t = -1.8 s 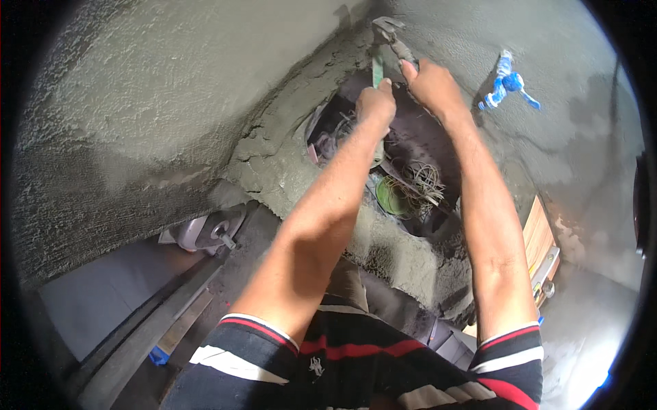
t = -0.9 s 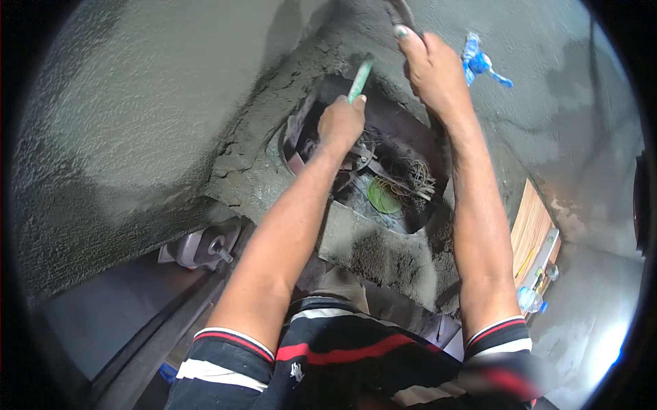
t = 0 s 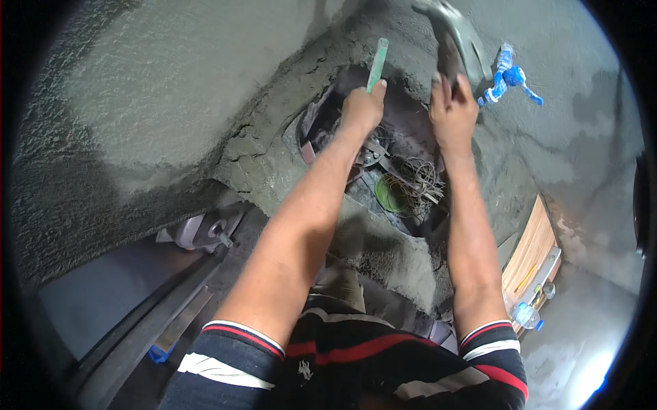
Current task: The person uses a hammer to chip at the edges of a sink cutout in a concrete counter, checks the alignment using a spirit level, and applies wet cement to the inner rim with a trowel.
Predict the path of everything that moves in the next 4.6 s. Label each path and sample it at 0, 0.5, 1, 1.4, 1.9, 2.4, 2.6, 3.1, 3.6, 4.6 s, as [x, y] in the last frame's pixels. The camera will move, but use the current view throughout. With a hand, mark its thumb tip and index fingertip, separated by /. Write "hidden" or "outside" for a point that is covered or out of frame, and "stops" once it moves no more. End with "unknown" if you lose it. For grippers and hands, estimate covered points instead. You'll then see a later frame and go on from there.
claw hammer: [452, 61] [449, 27] [397, 22] [390, 15] [432, 45] [399, 71] [391, 81] [446, 86] [415, 73] [456, 87]
green metal chisel bar: [372, 84] [350, 89] [353, 89] [352, 88] [344, 80] [314, 101] [332, 102] [375, 94] [380, 98] [372, 99]
left hand: [383, 85]/[372, 103] [365, 67]/[359, 92] [369, 70]/[363, 93] [371, 69]/[363, 92] [359, 57]/[353, 87] [322, 82]/[323, 115] [340, 81]/[338, 112] [381, 96]/[368, 109] [385, 91]/[382, 113] [379, 97]/[370, 115]
right hand: [428, 80]/[439, 78] [438, 36]/[447, 52] [396, 36]/[415, 45] [389, 27]/[409, 35] [420, 58]/[430, 69] [393, 85]/[401, 90] [386, 91]/[398, 97] [437, 102]/[442, 108] [415, 88]/[429, 94] [434, 102]/[442, 97]

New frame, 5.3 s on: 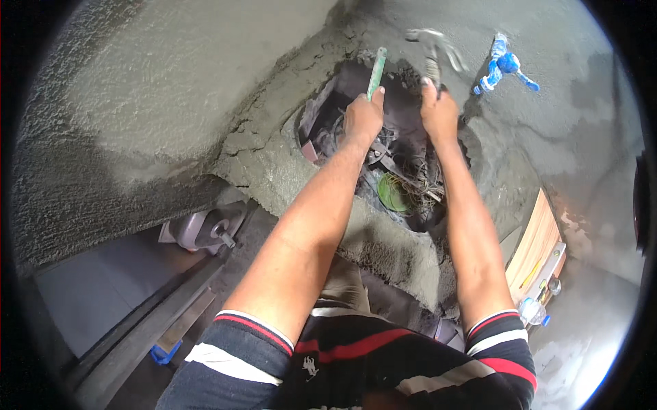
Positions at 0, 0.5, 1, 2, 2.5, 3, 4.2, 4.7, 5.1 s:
claw hammer: [433, 68] [442, 68] [443, 71] [441, 81] [420, 28] [379, 12] [447, 53] [418, 31] [420, 83]
green metal chisel bar: [373, 90] [368, 88] [373, 85] [389, 91] [350, 83] [344, 76] [356, 61] [361, 62] [359, 81]
left hand: [378, 89]/[368, 103] [377, 87]/[367, 103] [385, 85]/[374, 100] [397, 95]/[384, 110] [360, 58]/[359, 81] [359, 51]/[353, 73] [366, 56]/[354, 80] [368, 63]/[350, 83] [359, 81]/[347, 99]
right hand: [421, 83]/[428, 90] [431, 81]/[435, 87] [428, 86]/[436, 88] [432, 97]/[439, 105] [419, 38]/[430, 27] [386, 24]/[388, 8] [440, 72]/[450, 85] [410, 50]/[428, 58] [417, 96]/[430, 104]

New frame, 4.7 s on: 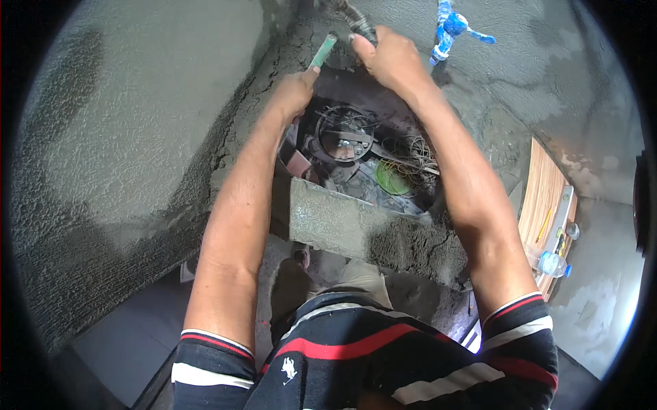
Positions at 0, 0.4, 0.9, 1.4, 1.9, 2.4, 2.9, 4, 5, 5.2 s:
claw hammer: [357, 20] [378, 69] [412, 71] [402, 75] [381, 75] [375, 59] [372, 90] [372, 182] [418, 84] [411, 73]
green metal chisel bar: [314, 68] [320, 84] [347, 89] [341, 87] [344, 88] [342, 83] [331, 124] [276, 128] [347, 90] [350, 89]
left hand: [320, 66]/[310, 91] [320, 85]/[315, 105] [354, 94]/[344, 105] [349, 88]/[345, 104] [348, 86]/[346, 102] [346, 81]/[342, 100] [332, 99]/[340, 119] [273, 100]/[288, 118] [354, 86]/[354, 105] [357, 86]/[357, 104]
right hand: [354, 42]/[376, 43] [378, 83]/[394, 87] [405, 95]/[413, 91] [389, 99]/[398, 86] [376, 89]/[392, 80] [369, 77]/[388, 77] [372, 108]/[390, 111] [385, 207]/[405, 192] [425, 101]/[422, 119] [412, 92]/[411, 108]

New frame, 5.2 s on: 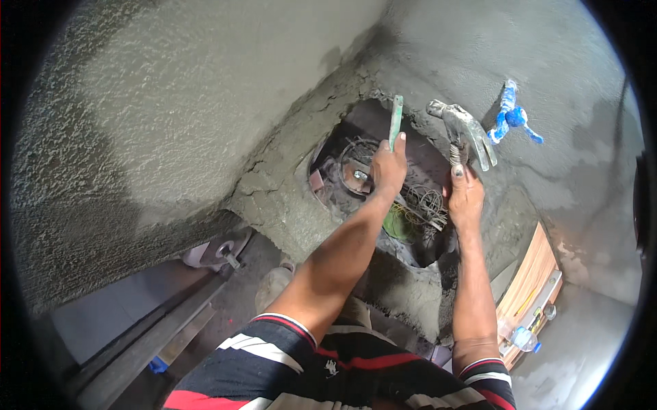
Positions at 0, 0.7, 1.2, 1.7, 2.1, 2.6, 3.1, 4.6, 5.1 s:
claw hammer: [459, 146] [432, 117] [456, 123] [457, 121] [428, 122] [417, 166] [338, 328] [360, 283] [360, 283]
green metal chisel bar: [394, 135] [387, 132] [404, 144] [391, 131] [384, 155] [238, 272] [254, 291] [288, 284] [330, 285]
left hand: [403, 136]/[395, 151] [395, 132]/[389, 147] [410, 141]/[403, 157] [401, 131]/[390, 145] [389, 130]/[387, 153] [249, 308]/[258, 297] [258, 302]/[254, 301] [288, 295]/[285, 290] [333, 295]/[326, 279]
right hand: [455, 165]/[447, 175] [415, 128]/[428, 129] [451, 135]/[450, 151] [450, 136]/[444, 154] [428, 133]/[433, 145] [429, 211]/[428, 220] [334, 357]/[342, 349] [426, 369]/[425, 360] [475, 359]/[482, 350]

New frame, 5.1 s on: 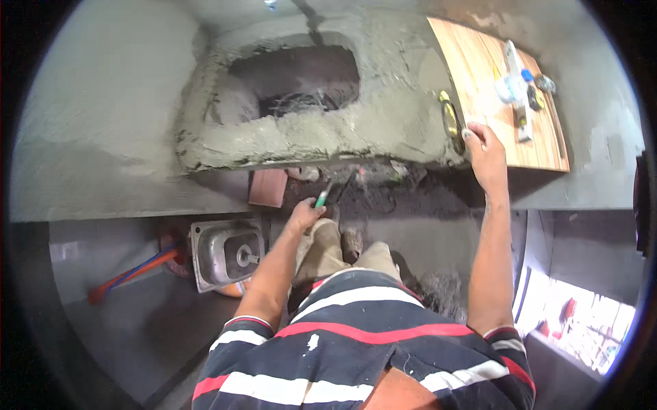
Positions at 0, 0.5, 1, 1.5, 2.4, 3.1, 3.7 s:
trowel with yellow-black handle: [441, 94] [444, 90] [342, 95] [222, 123] [247, 55] [262, 143] [407, 338]
left hand: [325, 208]/[315, 202] [296, 239]/[289, 237] [257, 262]/[254, 263] [236, 239]/[235, 241] [243, 259]/[248, 263] [259, 231]/[256, 234] [289, 266]/[278, 261]
right hand: [469, 133]/[471, 124] [445, 115]/[453, 111] [372, 138]/[373, 122] [236, 107]/[229, 101] [259, 59]/[259, 64] [279, 208]/[294, 200] [396, 342]/[388, 343]

